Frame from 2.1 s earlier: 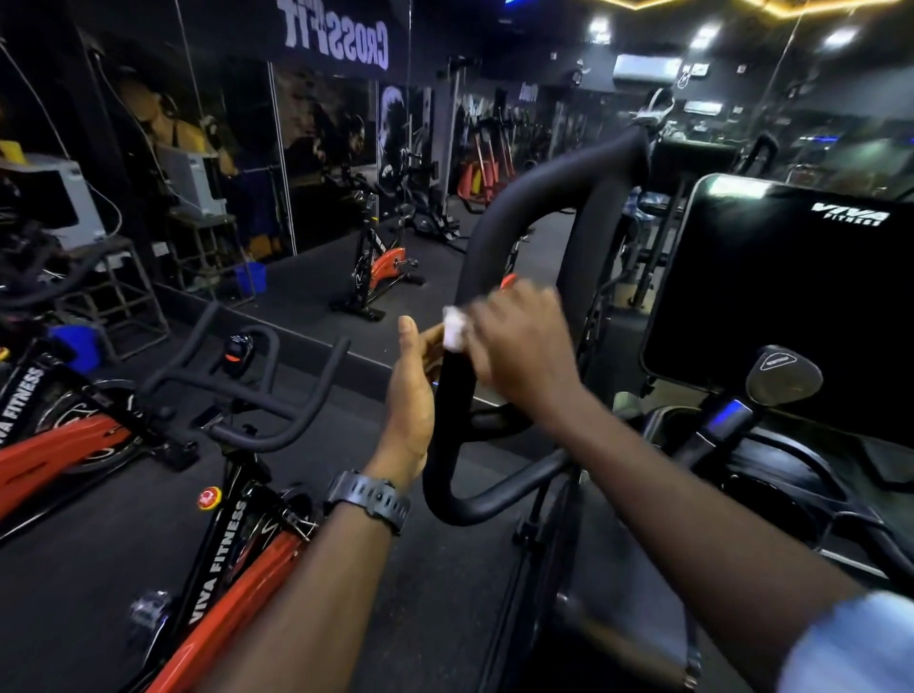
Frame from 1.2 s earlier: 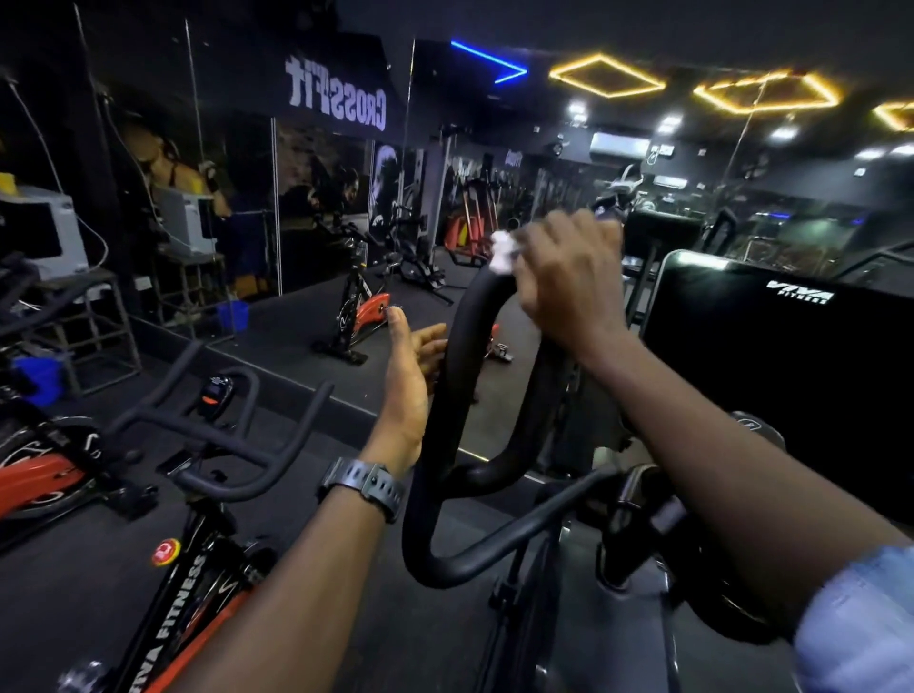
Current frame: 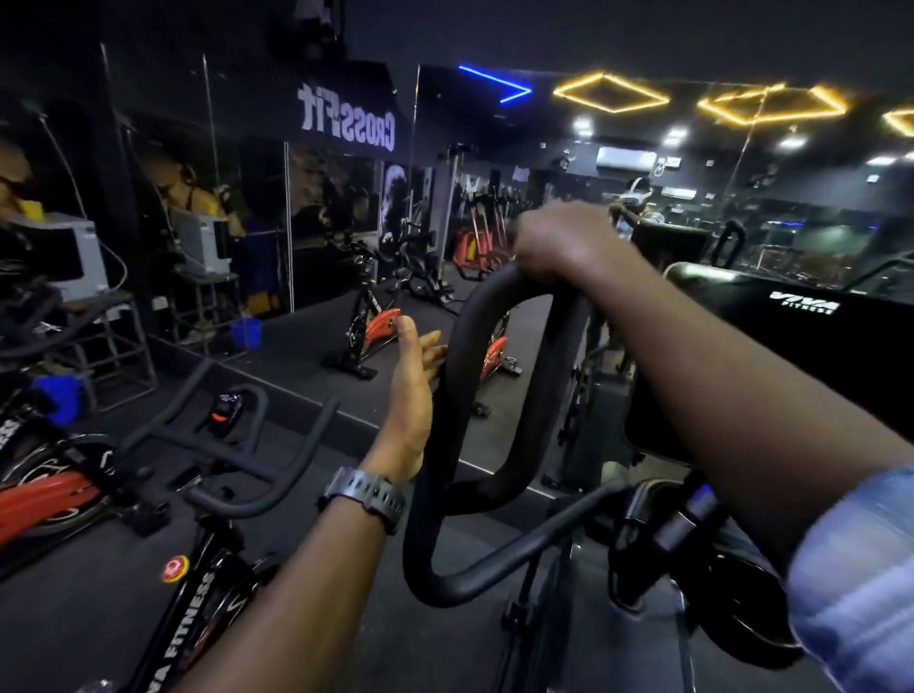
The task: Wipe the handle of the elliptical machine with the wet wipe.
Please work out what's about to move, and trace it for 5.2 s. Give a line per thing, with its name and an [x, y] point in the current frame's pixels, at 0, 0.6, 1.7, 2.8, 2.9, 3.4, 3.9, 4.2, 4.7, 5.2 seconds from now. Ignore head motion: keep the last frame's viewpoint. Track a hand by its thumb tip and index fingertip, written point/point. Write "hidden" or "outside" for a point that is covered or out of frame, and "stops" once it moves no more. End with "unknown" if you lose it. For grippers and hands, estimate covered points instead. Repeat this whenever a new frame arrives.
white wet wipe: hidden hidden hidden [403, 513] [411, 525] [443, 575] [443, 570] [429, 578] [421, 592] [430, 612]
left hand: [404, 317]/[447, 332] [355, 353]/[421, 370] [397, 353]/[454, 365] [379, 495]/[434, 502] [374, 498]/[424, 500] [401, 524]/[421, 504] [393, 533]/[425, 527] [393, 541]/[422, 536] [377, 545]/[422, 548] [374, 570]/[421, 563]
right hand: [519, 244]/[530, 243] [420, 395]/[451, 377] [493, 338]/[476, 326] [413, 516]/[412, 517] [413, 591]/[414, 595] [458, 586]/[450, 573] [440, 589]/[433, 570] [436, 588]/[440, 559] [405, 593]/[419, 558] [429, 632]/[428, 580]

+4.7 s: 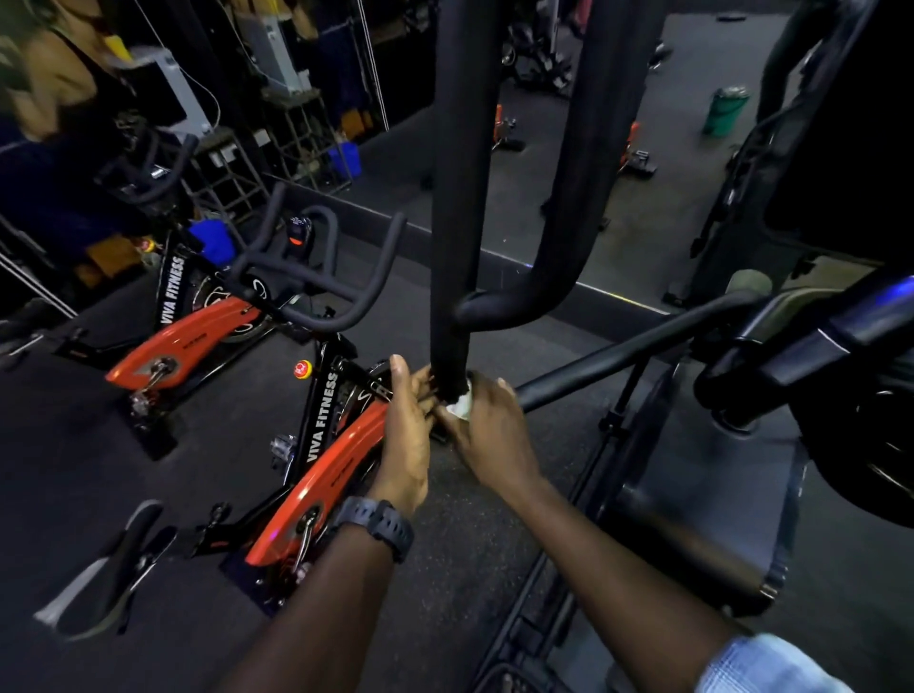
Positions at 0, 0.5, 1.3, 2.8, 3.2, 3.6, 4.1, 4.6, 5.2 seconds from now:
white wet wipe: [460, 404] [477, 421] [541, 400] hidden hidden [700, 317] [667, 346] [456, 412] [484, 361]
left hand: [395, 360]/[451, 364] [407, 382]/[462, 377] [507, 430]/[523, 408] [610, 345]/[645, 342] [552, 342]/[608, 349] unknown
right hand: [440, 404]/[460, 373] [475, 438]/[476, 393] [543, 418]/[535, 384] [620, 327]/[640, 333] [571, 374]/[597, 357] [698, 297]/[727, 312] [667, 338]/[636, 335] [521, 381]/[447, 370] [505, 326]/[482, 327]

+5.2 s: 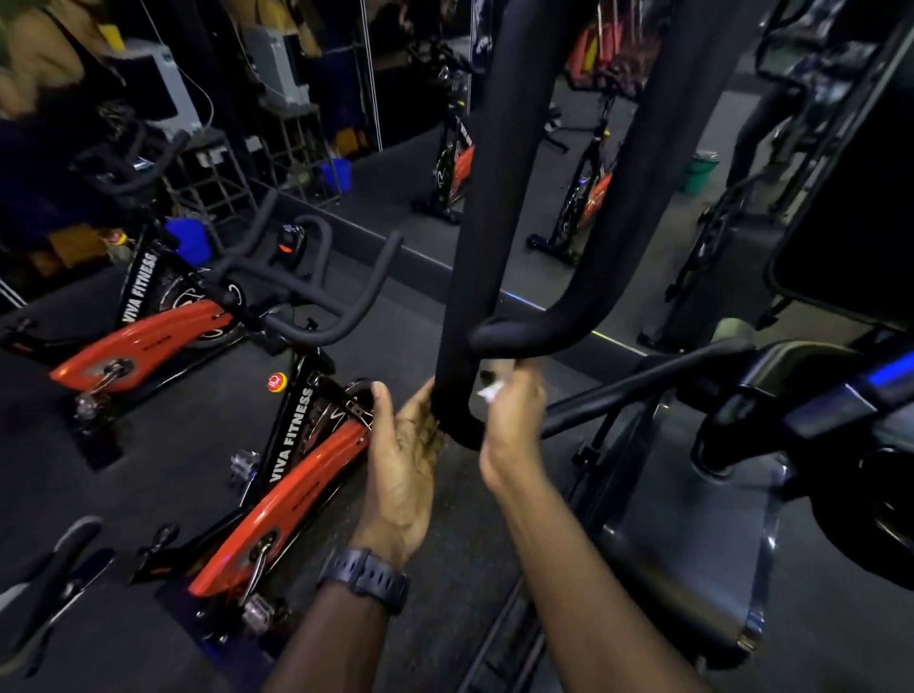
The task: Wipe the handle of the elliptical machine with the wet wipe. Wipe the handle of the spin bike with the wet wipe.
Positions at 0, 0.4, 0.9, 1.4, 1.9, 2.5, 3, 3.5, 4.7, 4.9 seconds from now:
white wet wipe: [491, 390] [452, 421] [455, 405] [459, 436] [458, 416] [456, 393] [296, 334] [279, 298] [280, 312] [278, 319]
left hand: [384, 386]/[447, 379] [388, 385]/[450, 374] [384, 375]/[458, 366] [386, 378]/[460, 378] [392, 401]/[466, 377] [333, 371]/[443, 382] [205, 291]/[290, 297] [179, 264]/[241, 265] [238, 270]/[283, 283] [247, 266]/[289, 280]
right hand: [516, 355]/[492, 354] [474, 375]/[444, 379] [459, 366]/[443, 365] [444, 424]/[443, 399] [429, 442]/[445, 395] [425, 382]/[491, 360] [293, 341]/[298, 316] [275, 295]/[285, 292] [273, 328]/[280, 310] [279, 346]/[276, 326]

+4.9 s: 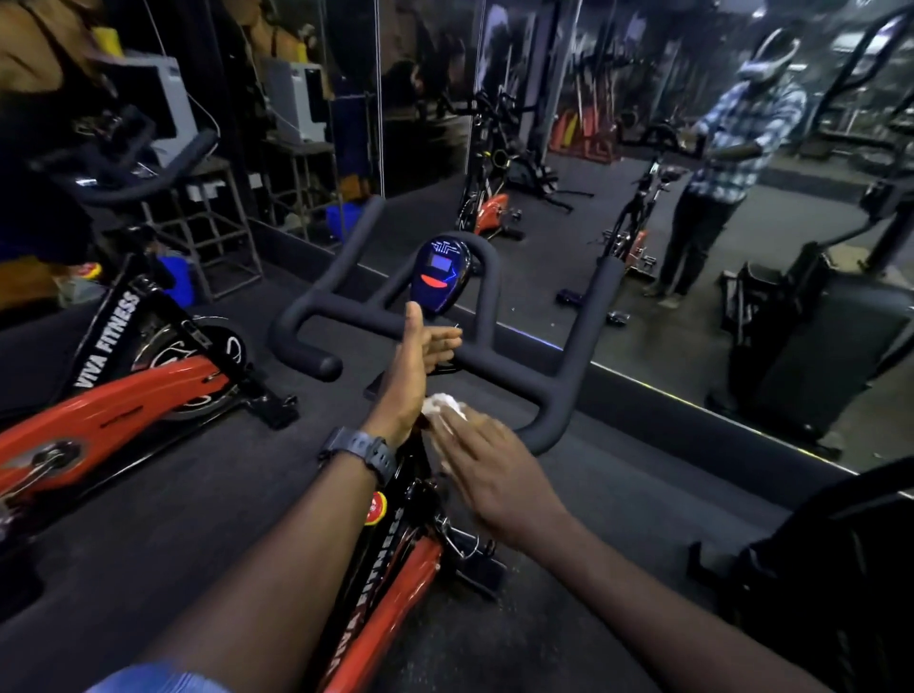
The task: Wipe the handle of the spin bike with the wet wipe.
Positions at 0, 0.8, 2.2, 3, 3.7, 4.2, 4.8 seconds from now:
white wet wipe: [443, 407] hidden [539, 392] [559, 367] [555, 370] [560, 355] [599, 268]
left hand: [406, 306]/[465, 334] [459, 313]/[495, 350] [539, 346]/[542, 362] [554, 361]/[542, 382] [564, 321]/[555, 339] [562, 315]/[557, 327] [600, 286]/[589, 278]
right hand: [448, 463]/[437, 422] [435, 451]/[448, 432] [543, 403]/[554, 368] [554, 380]/[564, 350] [570, 367]/[565, 365] [577, 358]/[565, 355] [605, 264]/[614, 272]

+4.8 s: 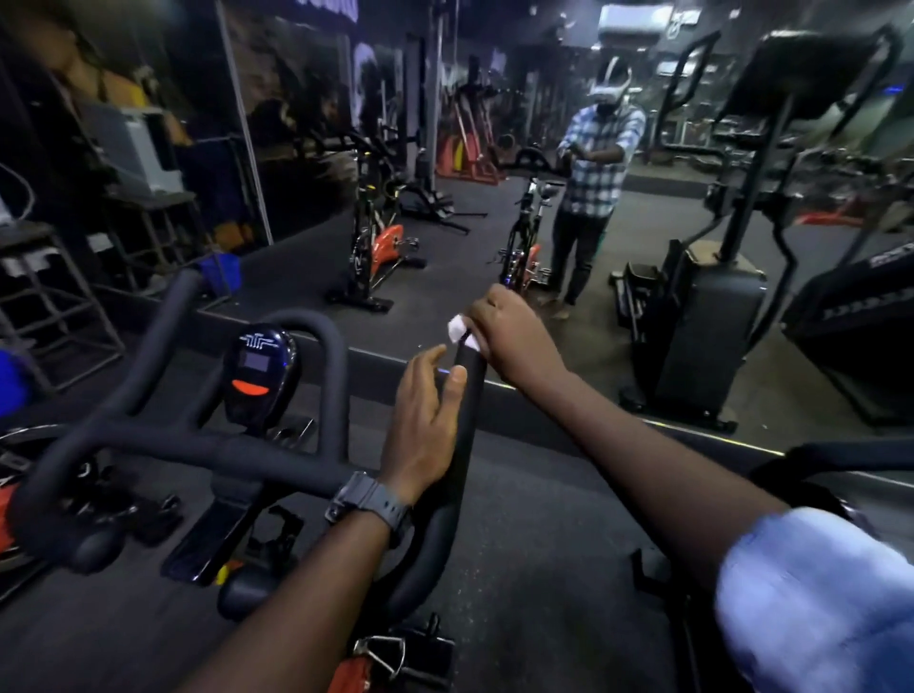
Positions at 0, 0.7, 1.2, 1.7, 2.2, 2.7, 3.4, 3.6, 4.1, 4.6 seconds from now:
white wet wipe: [461, 332] [477, 307] [451, 348] [440, 390] hidden hidden [430, 484] [452, 415] [454, 339] [416, 478]
left hand: [455, 369]/[450, 348] [437, 363]/[448, 358] [435, 362]/[453, 368] [427, 362]/[448, 376] [352, 456]/[406, 479] [303, 479]/[377, 507] [417, 404]/[445, 430] [423, 383]/[450, 408] [407, 388]/[438, 384] [342, 364]/[399, 379]
right hand: [466, 327]/[479, 333] [480, 296]/[466, 316] [461, 352]/[445, 361] [490, 373]/[435, 390] [453, 517]/[407, 516] [302, 585]/[210, 580] [422, 487]/[428, 491] [444, 418]/[457, 407] [486, 322]/[497, 324] [415, 509]/[388, 482]

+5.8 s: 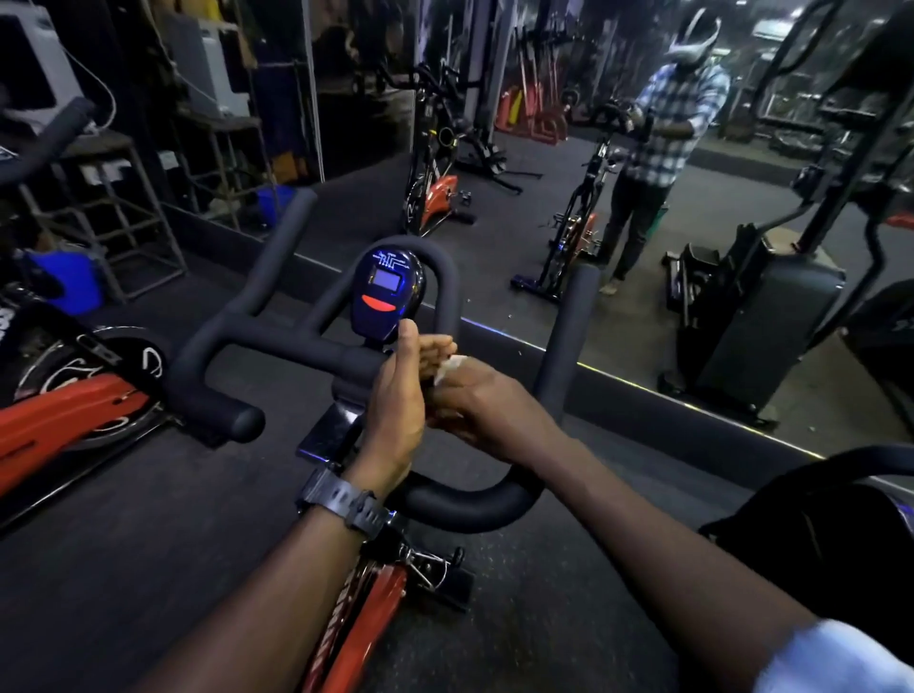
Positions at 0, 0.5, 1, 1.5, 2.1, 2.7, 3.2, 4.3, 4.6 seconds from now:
white wet wipe: [450, 367] [460, 431] [489, 423] [472, 390] [456, 301] [446, 324] [438, 385] [366, 386] [345, 362]
left hand: [400, 325]/[452, 342] [394, 324]/[448, 339] [387, 324]/[438, 338] [384, 319]/[432, 337] [416, 292]/[444, 307] [413, 382]/[416, 377] [353, 400]/[360, 357] [325, 364]/[338, 357] [306, 362]/[331, 337]
right hand: [435, 416]/[440, 421] [464, 446]/[459, 449] [490, 423]/[489, 429] [459, 364]/[453, 360] [439, 273]/[459, 274] [430, 324]/[432, 318] [429, 388]/[420, 375] [369, 394]/[361, 378] [344, 358]/[354, 354]

